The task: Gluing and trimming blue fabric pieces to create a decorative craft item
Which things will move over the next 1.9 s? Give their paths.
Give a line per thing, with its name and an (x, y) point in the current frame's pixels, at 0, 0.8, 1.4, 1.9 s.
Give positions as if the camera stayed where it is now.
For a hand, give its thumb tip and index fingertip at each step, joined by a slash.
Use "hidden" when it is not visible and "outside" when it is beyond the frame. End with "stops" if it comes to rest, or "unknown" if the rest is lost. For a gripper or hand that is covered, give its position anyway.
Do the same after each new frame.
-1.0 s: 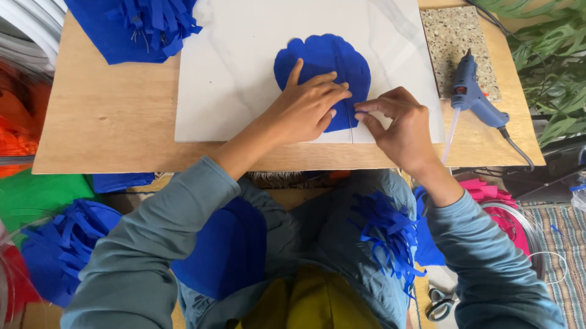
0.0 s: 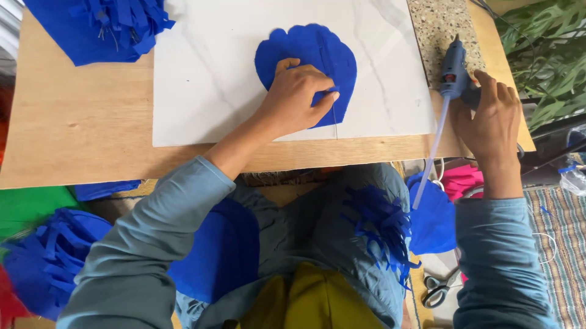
blue hot glue gun: (454, 77) (409, 102) (380, 99) (381, 98)
narrow blue fabric strip: (332, 89) (325, 74) stops
left hand: (332, 94)/(328, 100) (326, 78)/(307, 96) (323, 79)/(309, 95) (324, 79)/(313, 95)
right hand: (462, 103)/(477, 73) (404, 124)/(406, 122) (378, 115)/(389, 112) (379, 115)/(394, 113)

